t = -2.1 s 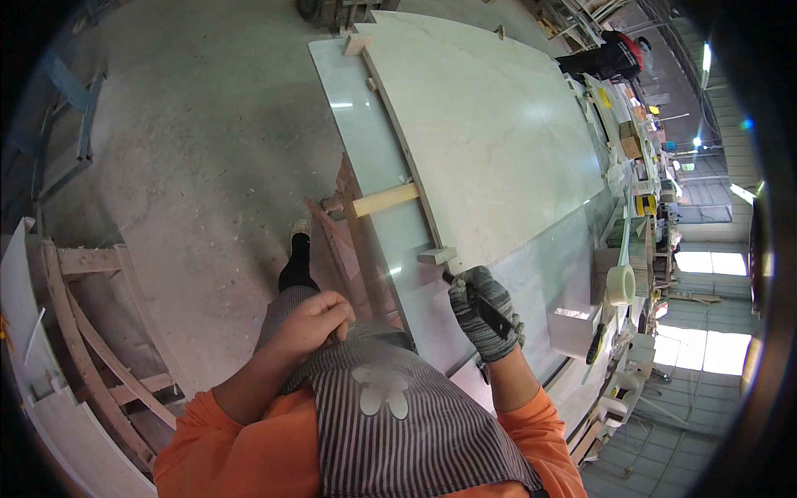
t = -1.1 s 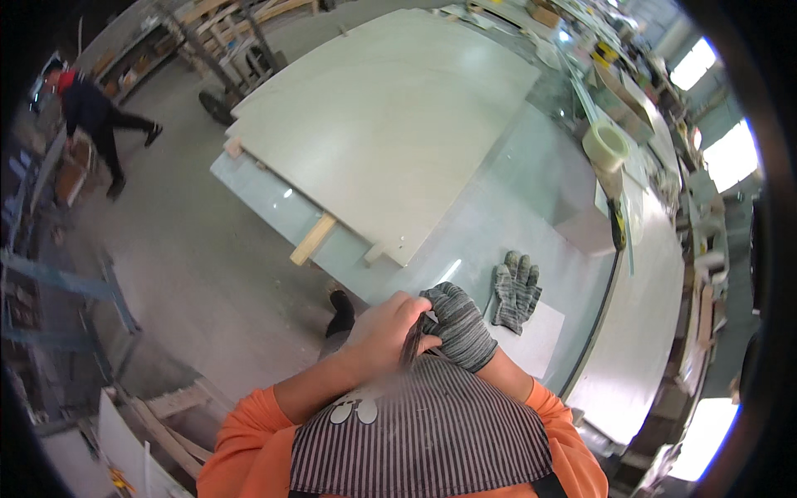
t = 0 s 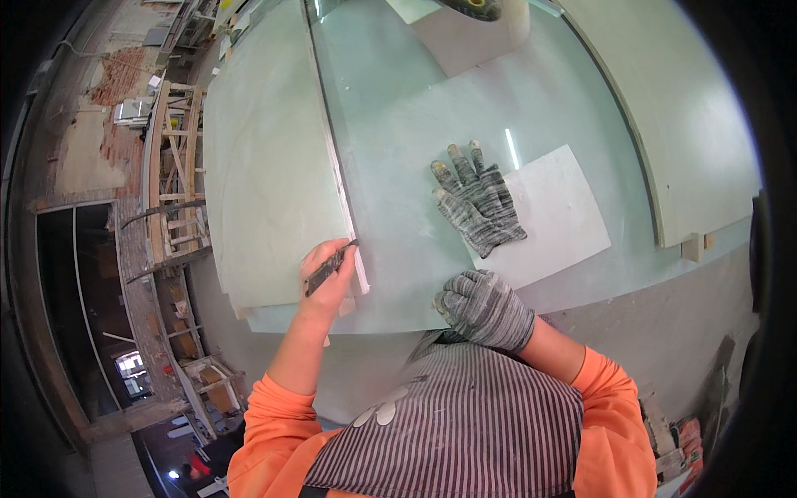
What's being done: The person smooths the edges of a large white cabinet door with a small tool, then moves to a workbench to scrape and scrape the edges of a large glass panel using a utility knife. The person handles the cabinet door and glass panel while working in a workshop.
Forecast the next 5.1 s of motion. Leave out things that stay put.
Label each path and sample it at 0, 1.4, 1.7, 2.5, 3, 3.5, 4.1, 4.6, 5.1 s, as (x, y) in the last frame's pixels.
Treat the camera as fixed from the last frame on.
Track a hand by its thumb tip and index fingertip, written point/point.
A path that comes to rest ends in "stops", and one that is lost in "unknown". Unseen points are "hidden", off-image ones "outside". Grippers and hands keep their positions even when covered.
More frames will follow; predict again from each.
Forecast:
black utility knife: (329, 266) (343, 310) (320, 300) (337, 315) (340, 274) (311, 257) (329, 310) (286, 241) (301, 153)
left hand: (348, 249)/(343, 241) (357, 286)/(355, 281) (348, 276)/(343, 271) (356, 289)/(356, 284) (359, 258)/(357, 254) (347, 250)/(341, 247) (354, 286)/(348, 281) (320, 220)/(316, 223) (325, 145)/(321, 145)

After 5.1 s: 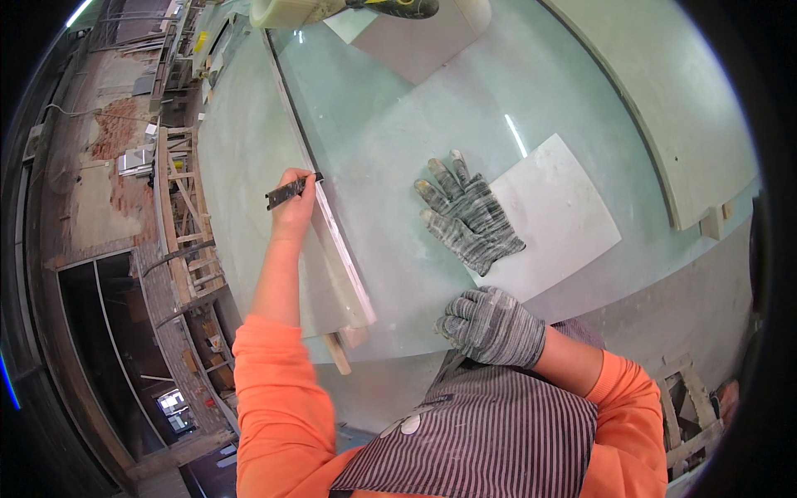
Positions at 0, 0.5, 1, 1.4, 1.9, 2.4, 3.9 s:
black utility knife: (290, 190) (311, 227) (322, 264) (328, 270) (331, 294) (331, 304) (258, 113)
left hand: (312, 179)/(309, 179) (326, 213)/(321, 211) (337, 243)/(332, 240) (341, 245)/(337, 245) (345, 260)/(339, 259) (352, 278)/(346, 276) (280, 103)/(277, 105)
right hand: (459, 340)/(447, 325) (458, 341)/(445, 325) (458, 339)/(443, 322) (457, 340)/(444, 322) (457, 341)/(443, 323) (458, 344)/(444, 323) (536, 293)/(541, 281)

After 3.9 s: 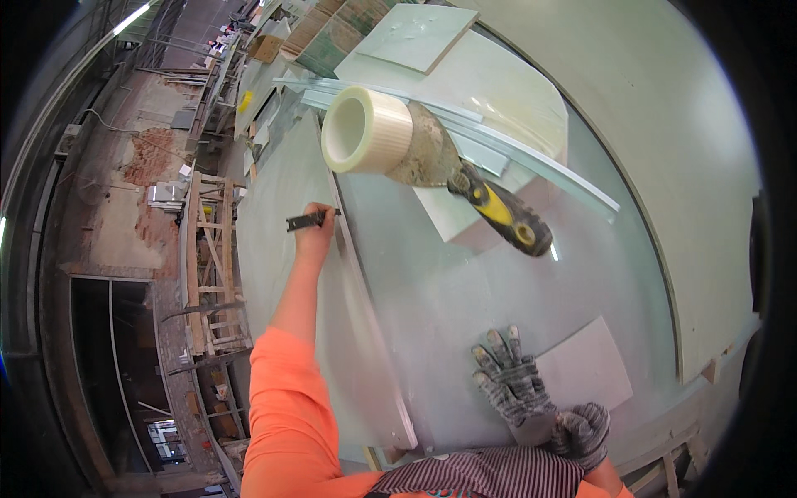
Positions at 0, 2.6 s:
black utility knife: (309, 220) (343, 302)
left hand: (332, 213)/(329, 215) (358, 283)/(355, 281)

